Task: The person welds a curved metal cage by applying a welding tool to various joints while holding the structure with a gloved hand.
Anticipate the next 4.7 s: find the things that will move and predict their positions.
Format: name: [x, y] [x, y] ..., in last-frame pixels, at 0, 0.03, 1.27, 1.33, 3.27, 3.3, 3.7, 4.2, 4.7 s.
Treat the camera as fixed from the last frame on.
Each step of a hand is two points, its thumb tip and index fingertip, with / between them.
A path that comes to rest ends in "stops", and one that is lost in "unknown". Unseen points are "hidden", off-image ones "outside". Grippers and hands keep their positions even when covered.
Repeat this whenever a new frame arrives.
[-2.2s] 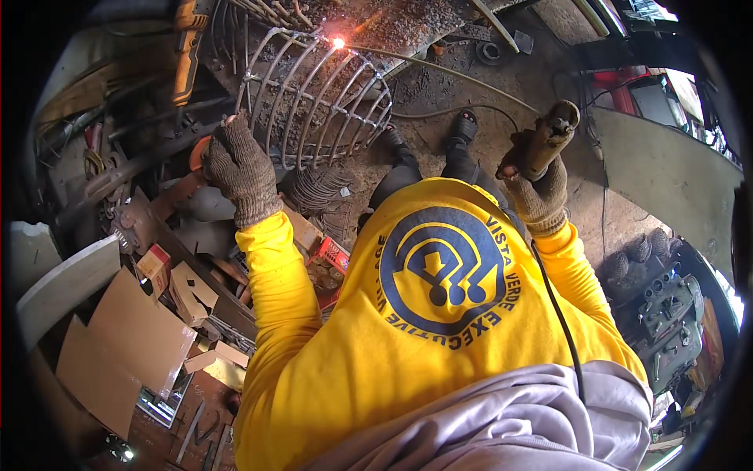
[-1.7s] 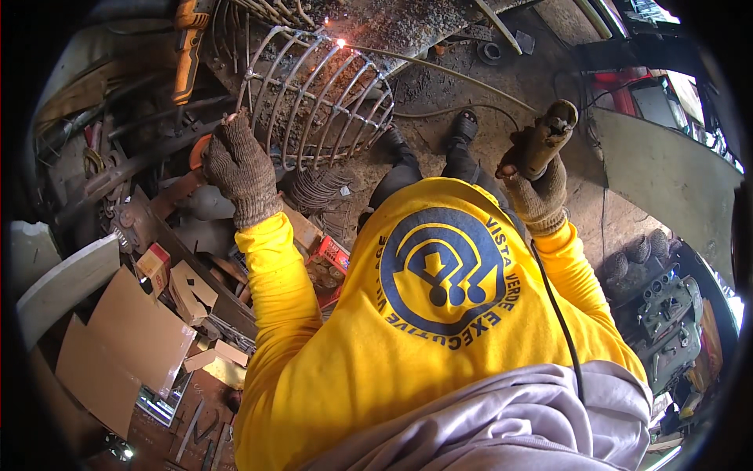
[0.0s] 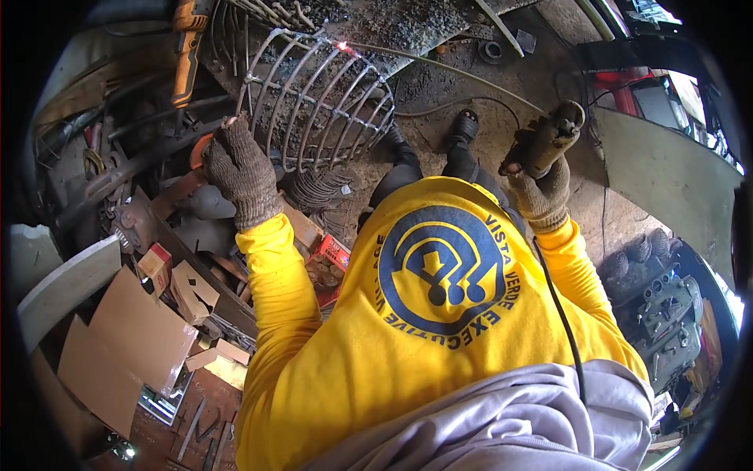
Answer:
curved metal wire cage: [316, 101] [317, 101] [321, 100] [321, 100] [325, 91] [325, 90] [330, 90] hidden hidden
welding electrode holder with rod: [553, 139] [553, 139] [558, 140] [557, 140] [571, 145] [571, 145] [572, 143] [571, 140] hidden
left hand: [235, 122]/[241, 118] [235, 121]/[239, 119] [242, 114]/[241, 109] [242, 113]/[241, 109] [254, 111]/[234, 111] [253, 111]/[233, 113] [253, 111]/[240, 120] [249, 125]/[230, 127] [244, 123]/[230, 129]
right hand: [511, 169]/[520, 136] [511, 169]/[520, 136] [519, 172]/[527, 132] [516, 171]/[526, 132] [529, 172]/[538, 134] [528, 174]/[538, 134] [527, 171]/[535, 139] [528, 165]/[538, 137] [533, 167]/[537, 132]

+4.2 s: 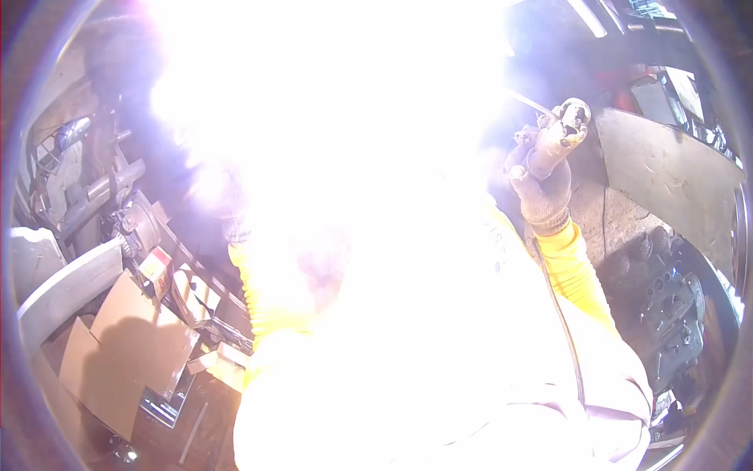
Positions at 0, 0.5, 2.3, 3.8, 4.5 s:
left hand: [235, 136]/[218, 138] [230, 135]/[217, 140] [227, 135]/[220, 135] [232, 129]/[221, 125] [230, 134]/[222, 118]
right hand: [512, 165]/[523, 137] [516, 168]/[521, 131] [522, 158]/[530, 124] stops

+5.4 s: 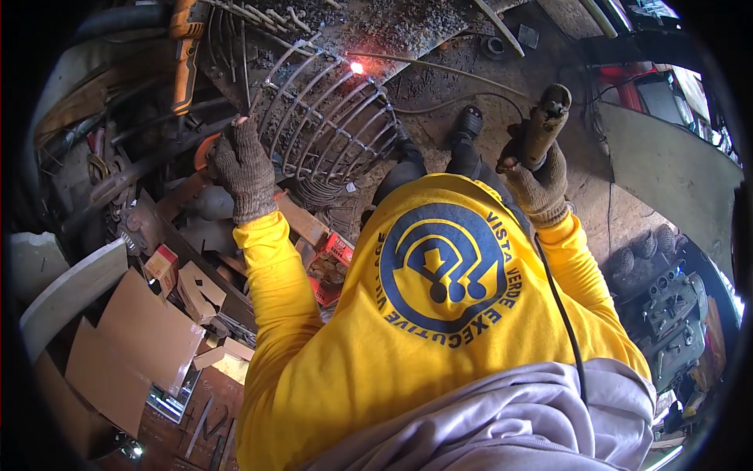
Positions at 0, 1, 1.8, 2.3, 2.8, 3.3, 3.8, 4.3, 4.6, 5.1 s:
welding electrode holder with rod: [542, 127] [531, 130] [531, 130] [544, 130] [536, 128] [531, 129] [537, 129] [537, 138] [533, 138] [530, 136]
left hand: [246, 122]/[247, 124] [248, 115]/[250, 117] [249, 115]/[254, 118] [257, 118]/[249, 110] [249, 111]/[251, 113] [249, 112]/[253, 115] [255, 122]/[248, 104] [248, 115]/[246, 108] stops

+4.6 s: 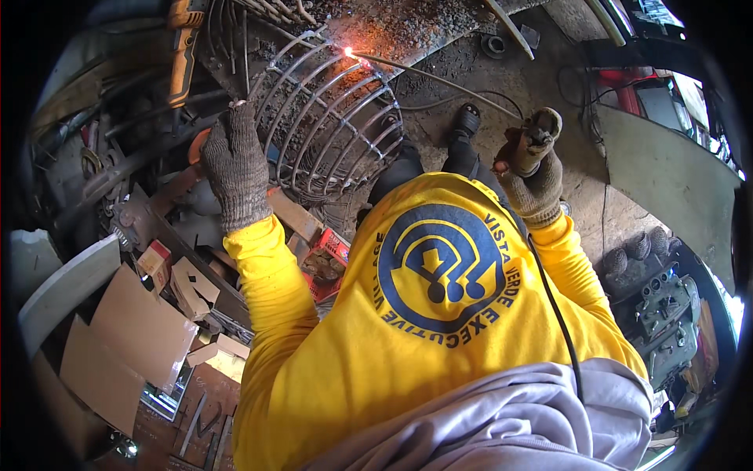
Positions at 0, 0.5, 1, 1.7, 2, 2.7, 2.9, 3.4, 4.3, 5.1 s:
curved metal wire cage: [326, 115] [325, 117] [327, 114] [325, 112] [325, 110] [326, 104] [329, 106] [326, 104] stops
welding electrode holder with rod: [535, 142] [532, 140] [530, 138] [538, 138] [538, 135] [538, 133] [551, 136] [549, 136] [548, 132] [557, 133]
left hand: [246, 112]/[244, 104] [245, 111]/[245, 107] [243, 108]/[246, 112] [245, 111]/[244, 113] [244, 110]/[248, 116] [253, 124]/[244, 114] [258, 119]/[241, 111] [248, 114]/[241, 126] [249, 118]/[242, 120] [252, 114]/[246, 119]
right hand: [500, 170]/[512, 135] [498, 165]/[510, 133] [501, 161]/[513, 130] [498, 167]/[513, 131] [498, 166]/[509, 134] [499, 161]/[512, 126] [511, 162]/[526, 123] [506, 167]/[516, 129] [508, 162]/[518, 129] [515, 161]/[525, 124]

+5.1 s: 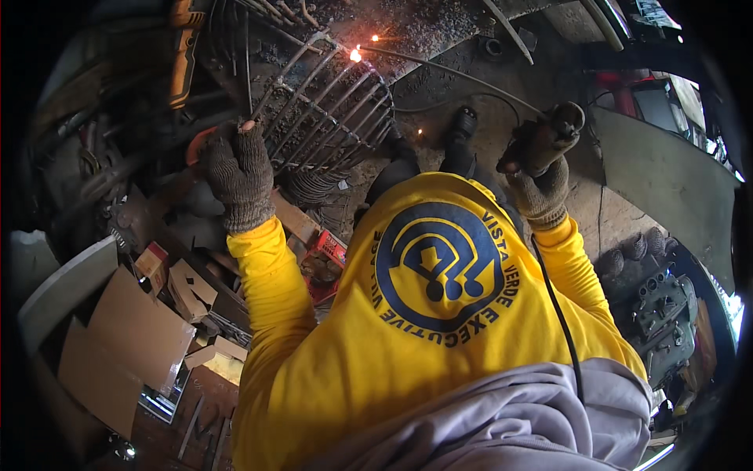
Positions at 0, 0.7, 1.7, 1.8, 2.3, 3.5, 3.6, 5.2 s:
welding electrode holder with rod: [552, 139] [544, 138] [548, 138] [545, 137] [530, 128] [524, 121] stops
right hand: [510, 167]/[521, 130] [503, 169]/[515, 135] [512, 168]/[521, 130] [502, 169]/[514, 132] [491, 162]/[502, 129] [485, 157]/[500, 124] [486, 157]/[500, 124] [486, 155]/[498, 113]

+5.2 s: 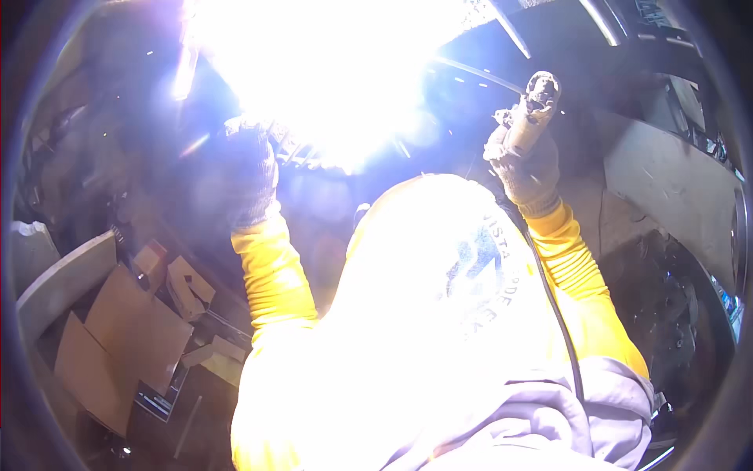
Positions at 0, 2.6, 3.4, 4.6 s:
welding electrode holder with rod: [531, 114] [529, 119] [546, 117] [538, 116]
right hand: [492, 150]/[504, 110] [489, 154]/[502, 117] [503, 153]/[519, 111] [497, 155]/[512, 115]

